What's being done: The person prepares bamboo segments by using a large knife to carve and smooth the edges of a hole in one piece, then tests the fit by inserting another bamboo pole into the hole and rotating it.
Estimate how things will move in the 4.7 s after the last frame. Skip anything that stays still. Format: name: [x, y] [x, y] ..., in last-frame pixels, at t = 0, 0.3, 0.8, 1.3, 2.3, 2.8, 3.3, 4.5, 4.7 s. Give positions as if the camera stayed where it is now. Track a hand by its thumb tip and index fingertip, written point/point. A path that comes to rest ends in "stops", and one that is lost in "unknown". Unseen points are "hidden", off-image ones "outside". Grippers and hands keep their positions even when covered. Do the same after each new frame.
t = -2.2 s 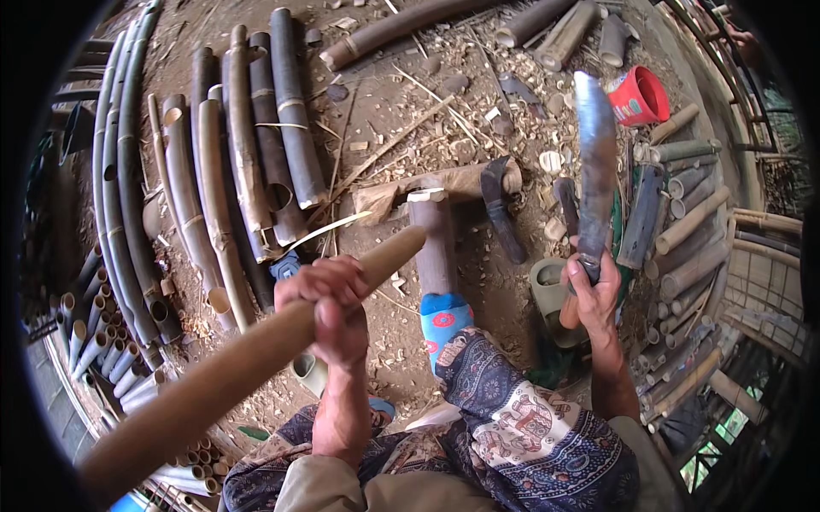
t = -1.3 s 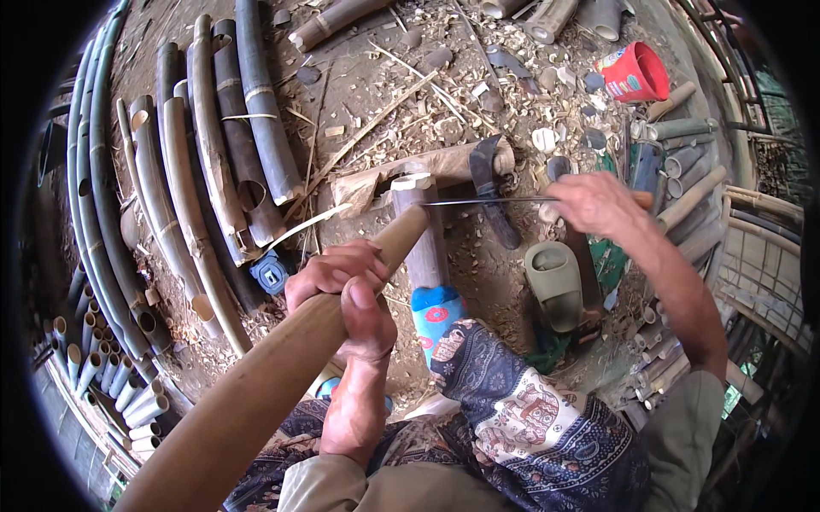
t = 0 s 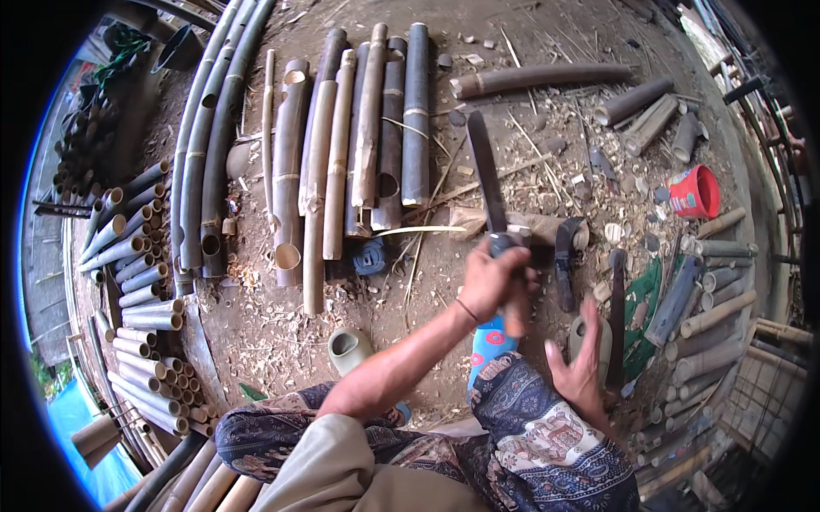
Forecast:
machete with orange wooden handle: [495, 211] [470, 211] [456, 218] [451, 222] [449, 229] [454, 232] [433, 203] [441, 262] [441, 262]
thick wooden club: hidden hidden [625, 347] [660, 261] [584, 277] [626, 254] [665, 268] [560, 290] [514, 381]
left hand: [525, 254]/[522, 252] [453, 244]/[434, 230] [448, 224]/[408, 211] [438, 227]/[401, 215] [438, 229]/[395, 221] [440, 237]/[398, 227] [447, 213]/[426, 207] [409, 256]/[404, 252] [408, 254]/[405, 250]
right hand: [542, 351]/[584, 306] [529, 434]/[553, 414] [597, 425]/[621, 378] [626, 334]/[644, 276] [588, 303]/[602, 261] [584, 310]/[612, 260] [640, 302]/[658, 261] [577, 306]/[569, 273] [555, 351]/[548, 328]

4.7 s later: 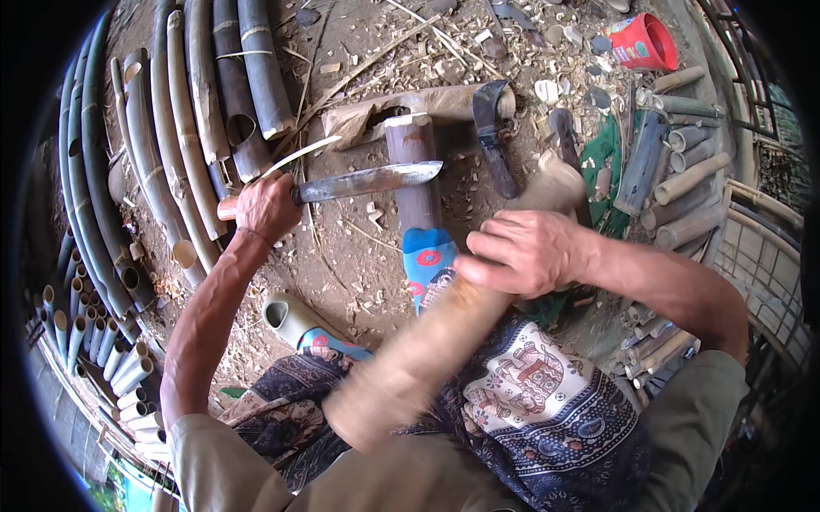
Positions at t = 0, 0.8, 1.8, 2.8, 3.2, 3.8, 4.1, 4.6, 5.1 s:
machete with orange wooden handle: [333, 187] [334, 172] [338, 161] [331, 118] [329, 124] [337, 125] [332, 130] [333, 132] [332, 153]
thick wooden club: [455, 314] [512, 163] [513, 175] [602, 135] [500, 139] [538, 128] [598, 102] [515, 138] [510, 153]
left hand: [293, 196]/[288, 192] [297, 184]/[291, 177] [299, 172]/[291, 163] [311, 130]/[273, 135] [313, 137]/[276, 143] [322, 138]/[270, 152] [316, 146]/[267, 157] [322, 143]/[271, 159] [317, 170]/[284, 169]
right hand: [499, 258]/[477, 234] [538, 192]/[523, 161] [536, 206]/[530, 178] [587, 206]/[593, 151] [501, 187]/[515, 127] [516, 156]/[528, 110] [561, 100]/[565, 68] [500, 176]/[510, 131] [507, 198]/[519, 144]

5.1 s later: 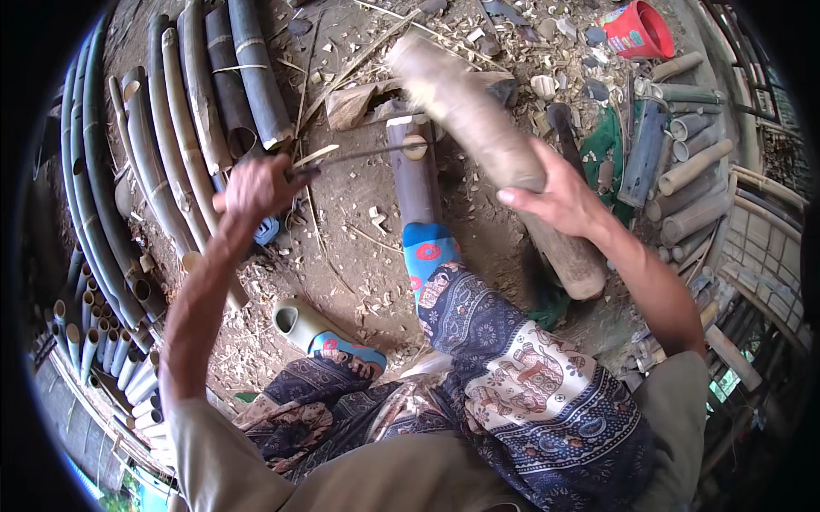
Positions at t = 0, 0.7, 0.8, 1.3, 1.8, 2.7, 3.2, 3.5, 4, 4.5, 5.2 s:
machete with orange wooden handle: [327, 161] [247, 115] [245, 128] stops
thick wooden club: [500, 154] [506, 271] [492, 268] hidden hidden hidden [492, 299] stops
short curved knife with dark handle: [505, 96] [505, 96] [505, 96] [505, 96] [505, 96] [688, 231] [667, 60] [658, 46] [451, 147] [456, 152] [449, 167]
short dark bamboo segment with hole: [415, 173] [415, 173] [415, 173] [405, 174] [396, 169] [394, 166] [396, 186] [388, 186] [393, 174] stops
notched tan log: [410, 96] [410, 96] [410, 96] [407, 106] [412, 139] stops
left hand: [313, 178]/[280, 179] [260, 160]/[230, 137] [304, 141]/[286, 103] [348, 130]/[359, 105] [353, 168]/[339, 133] [420, 183]/[389, 191] [422, 213]/[390, 202] [422, 223]/[385, 215] [444, 241]/[489, 227] [433, 189]/[469, 182] [456, 218]/[440, 212]
right hand: [502, 198]/[513, 141] [507, 311]/[529, 284] [505, 291]/[529, 265] [391, 201]/[426, 177] [392, 198]/[426, 169] [683, 200]/[678, 188] [665, 39]/[655, 46] [658, 31]/[651, 37] [515, 219]/[481, 165] [483, 210]/[472, 185] [463, 234]/[459, 214]

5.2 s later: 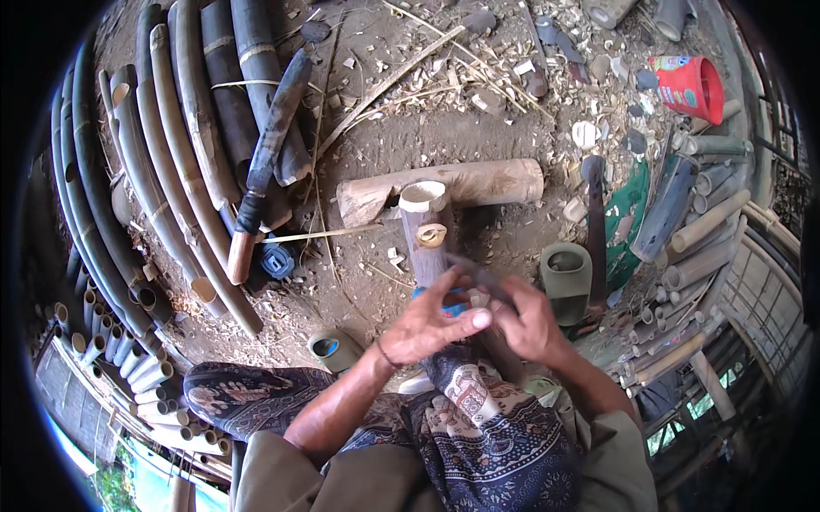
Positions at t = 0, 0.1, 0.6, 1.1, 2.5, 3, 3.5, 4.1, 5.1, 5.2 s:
short curved knife with dark handle: [493, 284] [498, 269] [479, 230] [453, 196] [403, 283] [442, 310] [428, 309] [417, 311] [408, 272] [383, 298]
left hand: [488, 314]/[467, 273] [503, 316]/[478, 264] [509, 277]/[485, 227] [497, 314]/[477, 245] [365, 271]/[374, 273] [418, 342]/[407, 332] [398, 345]/[388, 333] [378, 341]/[373, 329] [365, 285]/[354, 279] [367, 323]/[360, 312]
right hand: [487, 303]/[485, 281] [493, 283]/[490, 276] [482, 241]/[494, 243] [444, 220]/[458, 209] [440, 248]/[420, 254] [438, 275]/[426, 285] [430, 283]/[416, 291] [425, 284]/[409, 294] [420, 252]/[405, 256] [393, 270]/[385, 284]

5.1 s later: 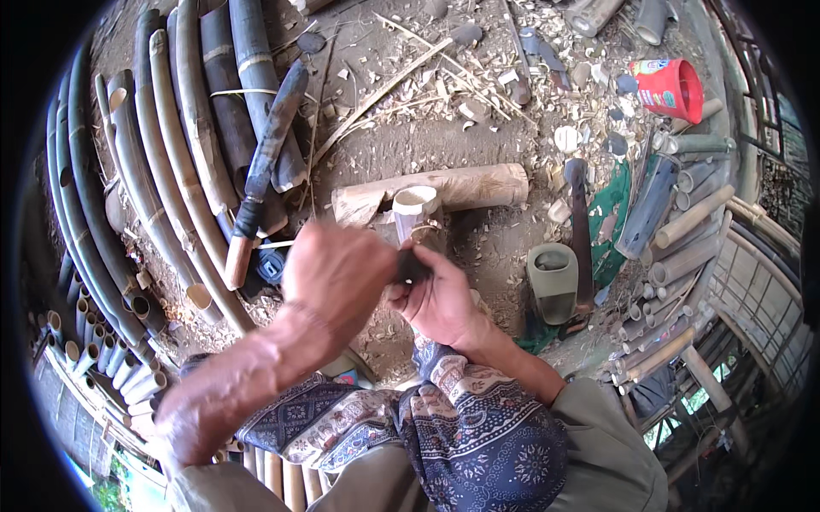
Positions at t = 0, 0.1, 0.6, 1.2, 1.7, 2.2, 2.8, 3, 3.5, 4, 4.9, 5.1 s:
short curved knife with dark handle: [405, 266] [380, 293] [411, 262] [438, 297] [384, 273] [459, 298] [469, 259] [484, 229] [485, 239] [468, 275] [449, 291] [439, 302]
left hand: [361, 285]/[351, 279] [364, 321]/[357, 311] [364, 262]/[353, 269] [443, 333]/[424, 315] [347, 277]/[343, 279] [441, 365]/[408, 328] [452, 247]/[474, 250] [427, 238]/[452, 232] [427, 243]/[449, 240] [458, 263]/[476, 265] [441, 268]/[456, 272] [438, 277]/[444, 274]
right hand: [413, 252]/[399, 256] [387, 269]/[381, 283] [426, 245]/[407, 243] [435, 275]/[429, 285] [410, 255]/[395, 254] [452, 295]/[435, 264] [482, 272]/[475, 257] [463, 265]/[464, 258] [464, 264]/[469, 261] [477, 291]/[475, 263] [458, 312]/[456, 279] [446, 322]/[444, 284]

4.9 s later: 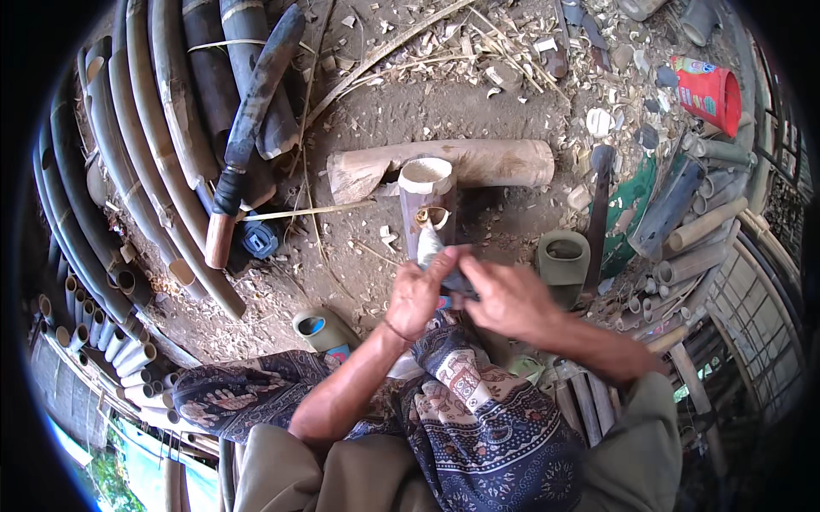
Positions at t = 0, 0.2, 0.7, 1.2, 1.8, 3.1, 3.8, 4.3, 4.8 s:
short curved knife with dark handle: [455, 276] [444, 288] [456, 282] [480, 249] [494, 255] [447, 274] [501, 227] [488, 249] [379, 275]
left hand: [448, 250]/[464, 254] [445, 261]/[451, 256] [454, 263]/[462, 256] [469, 229]/[479, 224] [470, 225]/[485, 240] [439, 246]/[445, 260] [433, 224]/[465, 219] [477, 317]/[474, 268] [368, 305]/[352, 285]
right hand: [463, 300]/[463, 262] [449, 311]/[450, 269] [449, 296]/[452, 262] [485, 262]/[490, 240] [488, 256]/[482, 230] [441, 288]/[444, 253] [478, 249]/[483, 236] [474, 255]/[487, 248] [378, 253]/[369, 280]

